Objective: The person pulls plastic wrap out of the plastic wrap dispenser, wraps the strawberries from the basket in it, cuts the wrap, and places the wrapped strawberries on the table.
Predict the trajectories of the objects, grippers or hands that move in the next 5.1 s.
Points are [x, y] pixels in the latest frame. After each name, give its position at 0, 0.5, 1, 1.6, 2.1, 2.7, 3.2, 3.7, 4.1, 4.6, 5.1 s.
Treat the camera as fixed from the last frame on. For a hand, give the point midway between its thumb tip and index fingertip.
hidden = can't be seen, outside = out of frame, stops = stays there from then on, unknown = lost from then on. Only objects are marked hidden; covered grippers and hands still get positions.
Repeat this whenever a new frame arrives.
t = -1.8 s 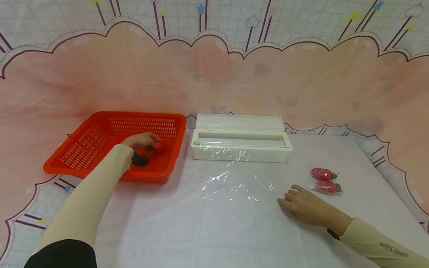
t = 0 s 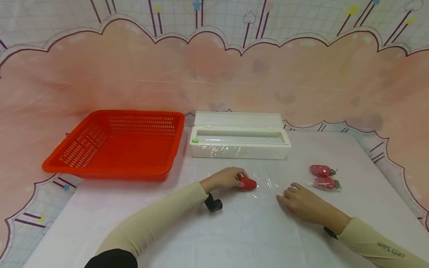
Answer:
clear plastic wrap sheet: [243, 180] [243, 180] [243, 180] [239, 178] [240, 178] [239, 171] [239, 169] [237, 169] [235, 171] [240, 169] [241, 167]
left hand: [241, 182] [241, 181] [226, 181] [189, 196] [189, 192] [191, 181] [193, 177] [194, 176] [193, 175] [236, 180] [237, 177]
right hand: [277, 204] [277, 204] [277, 204] [278, 202] [279, 200] [281, 187] [276, 177] [268, 172] [243, 182] stops

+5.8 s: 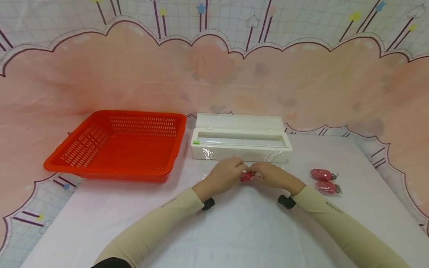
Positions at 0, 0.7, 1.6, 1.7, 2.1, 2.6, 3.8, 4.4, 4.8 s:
red strawberry with green stem: [246, 176] [249, 173] [248, 164] [248, 163] [249, 161] [249, 159] [246, 164] [245, 165] [243, 165]
clear plastic wrap sheet: [245, 167] [247, 168] [246, 163] [247, 162] [248, 160] [250, 158] [246, 161] [244, 163] [237, 163]
left hand: [238, 169] [241, 169] [239, 164] [240, 162] [240, 160] [241, 157] [234, 162] [234, 162] [201, 151]
right hand: [244, 177] [245, 168] [247, 166] [247, 166] [248, 162] [250, 158] [249, 166] [247, 166] [241, 161]

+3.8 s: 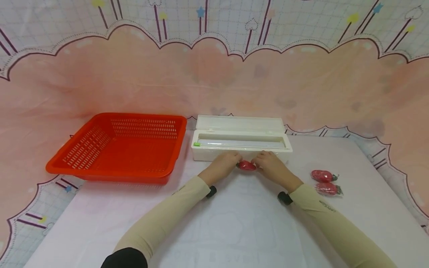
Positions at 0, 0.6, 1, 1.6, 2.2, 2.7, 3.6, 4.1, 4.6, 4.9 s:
clear plastic wrap sheet: [246, 162] [244, 163] [236, 164] stops
green slide cutter: [197, 144] [197, 144] [198, 144] [200, 143] [201, 144] [209, 143] [230, 146] [253, 146] [267, 146] [283, 146]
left hand: [234, 163] [234, 164] [201, 152] [198, 146] stops
right hand: [249, 167] [247, 167] [242, 163] [200, 148] [200, 149] [208, 147] [227, 144] [250, 145] [264, 146] [280, 146]

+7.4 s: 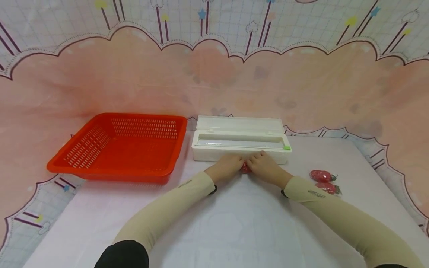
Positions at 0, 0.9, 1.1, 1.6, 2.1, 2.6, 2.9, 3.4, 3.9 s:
red strawberry with green stem: [245, 168] [245, 193] [245, 194] [245, 196] [243, 196] [242, 192] stops
clear plastic wrap sheet: [245, 168] [242, 186] [241, 186] [242, 187] [242, 189] [241, 187] [240, 189] [242, 188] [244, 190]
left hand: [237, 166] [236, 193] [235, 194] [236, 194] [235, 195] [235, 189] [232, 194] [233, 190] [234, 190]
right hand: [246, 165] [246, 194] [245, 195] stops

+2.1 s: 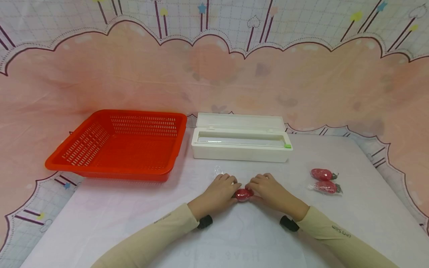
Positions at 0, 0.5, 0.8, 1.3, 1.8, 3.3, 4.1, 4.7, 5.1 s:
red strawberry with green stem: [243, 194] [242, 191] [241, 192] [242, 190] [243, 191] [242, 189] [244, 184] [245, 182] [240, 188]
left hand: [235, 194] [235, 188] [232, 193] [233, 188] [234, 189] [224, 194] [225, 194] [237, 189] [231, 189]

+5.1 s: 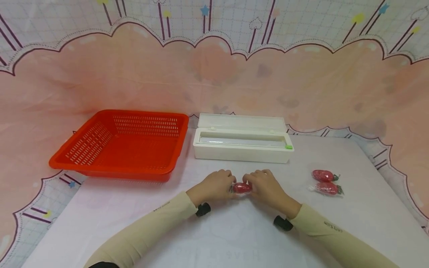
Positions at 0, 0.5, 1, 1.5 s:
red strawberry with green stem: [242, 188] [245, 187] [245, 184] [255, 180]
clear plastic wrap sheet: [241, 189] [245, 187] [245, 185] [255, 181]
left hand: [232, 189] [231, 183] [230, 181] [245, 181]
right hand: [242, 189] [239, 191] [243, 185] [258, 181]

